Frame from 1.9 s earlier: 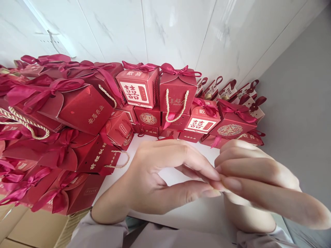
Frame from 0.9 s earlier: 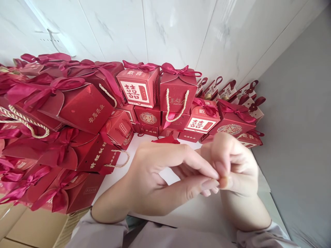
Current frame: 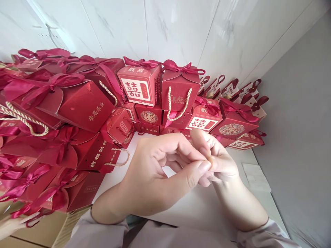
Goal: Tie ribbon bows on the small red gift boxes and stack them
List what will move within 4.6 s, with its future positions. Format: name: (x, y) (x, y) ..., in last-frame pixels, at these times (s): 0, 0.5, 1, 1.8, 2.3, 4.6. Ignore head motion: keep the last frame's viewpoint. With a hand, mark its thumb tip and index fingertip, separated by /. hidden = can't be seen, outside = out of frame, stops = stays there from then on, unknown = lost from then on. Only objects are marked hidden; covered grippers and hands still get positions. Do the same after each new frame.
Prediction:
left hand: (216, 168)/(209, 174) (213, 176)/(223, 182) (210, 177)/(221, 184) (203, 173)/(212, 173) (198, 168)/(204, 173) (228, 179)/(252, 168)
right hand: (209, 167)/(208, 160) (222, 179)/(214, 163) (214, 175)/(211, 162) (208, 172)/(207, 159) (200, 174)/(205, 159) unknown

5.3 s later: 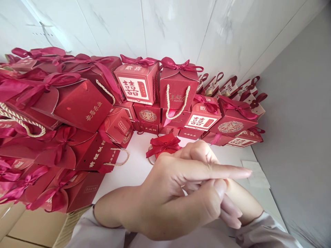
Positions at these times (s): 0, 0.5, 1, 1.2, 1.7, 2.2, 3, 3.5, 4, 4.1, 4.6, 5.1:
small red gift box with gold round emblem, ribbon bow and rope handle: (164, 147) (164, 147) hidden hidden hidden hidden (166, 154) (165, 155) (165, 148) (163, 149) (158, 150) (165, 151)
left hand: (224, 185)/(261, 173) (224, 188)/(259, 173) (206, 150)/(229, 139) (201, 144)/(229, 149) (205, 150)/(235, 156) (213, 154)/(230, 162) (159, 143)/(153, 131) (167, 168)/(147, 131) (165, 159)/(152, 136) (161, 157)/(150, 136) (151, 153)/(148, 136) (151, 149)/(157, 137)

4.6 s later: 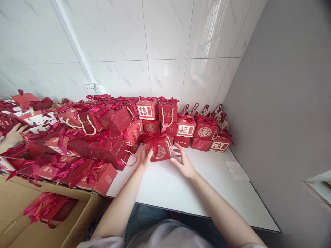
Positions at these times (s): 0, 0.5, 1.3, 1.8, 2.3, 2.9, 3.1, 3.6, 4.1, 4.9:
small red gift box with gold round emblem, ribbon bow and rope handle: (159, 148) (164, 150) (165, 148) (163, 151) (164, 151) (165, 149) (163, 149) (162, 151) (162, 151) (167, 149)
left hand: (154, 149)/(152, 142) (154, 147)/(159, 142) (159, 149)/(161, 142) (154, 150)/(159, 144) (155, 150)/(160, 143) (162, 151)/(156, 140) (156, 148)/(157, 143) (152, 149)/(159, 147) (152, 149)/(159, 148) (156, 145)/(170, 157)
right hand: (172, 159)/(175, 144) (174, 155)/(175, 143) (169, 160)/(175, 144) (173, 159)/(174, 145) (175, 155)/(175, 146) (169, 161)/(175, 144) (172, 159)/(173, 146) (172, 159)/(172, 147) (172, 159)/(172, 148) (177, 153)/(178, 146)

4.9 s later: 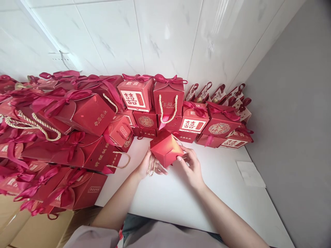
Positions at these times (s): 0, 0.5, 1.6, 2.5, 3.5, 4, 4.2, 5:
small red gift box with gold round emblem, ribbon bow and rope handle: (166, 149) (168, 150) (166, 151) (163, 157) (164, 162) stops
left hand: (151, 146)/(169, 158) (153, 146)/(170, 161) (156, 155)/(157, 140) (146, 145)/(150, 140) (163, 162)/(161, 156) (165, 155)/(160, 155) (164, 156)/(160, 154) (153, 161)/(153, 154)
right hand: (179, 157)/(179, 147) (182, 157)/(181, 148) (186, 155)/(182, 151) (190, 151)/(184, 147) (180, 160)/(183, 149) (180, 179)/(175, 182) (179, 179)/(175, 182) (183, 161)/(178, 154)

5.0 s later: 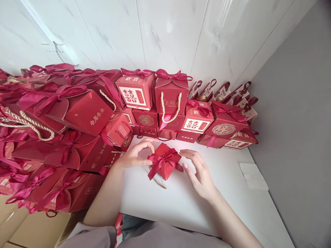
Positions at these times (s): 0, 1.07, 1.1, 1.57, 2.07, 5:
small red gift box with gold round emblem, ribbon bow and rope handle: (165, 162) (161, 158) (161, 159) (158, 163) (158, 163) hidden
left hand: (153, 163)/(153, 155) (162, 157)/(157, 152) (162, 157)/(159, 151) (152, 152)/(151, 140) (137, 158)/(136, 141) outside
right hand: (185, 163)/(180, 155) (169, 171)/(172, 150) (169, 171)/(172, 150) (174, 173)/(172, 156) (185, 162)/(182, 150) (176, 175)/(172, 166)

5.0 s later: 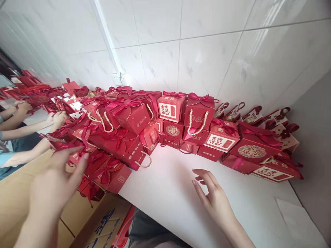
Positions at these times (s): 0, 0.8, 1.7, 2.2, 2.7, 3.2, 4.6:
small red gift box with gold lettering, ribbon bow and rope handle: (199, 114) (199, 114) (193, 162) (190, 167) (188, 174) (189, 163) (187, 161)
left hand: (83, 160)/(78, 150) (188, 158)/(189, 159) unknown
right hand: (196, 182)/(193, 173) (210, 128)/(222, 108) (202, 176)/(201, 135) (204, 161)/(203, 156) (200, 179)/(204, 175) (205, 167)/(210, 172) (196, 158)/(199, 168)

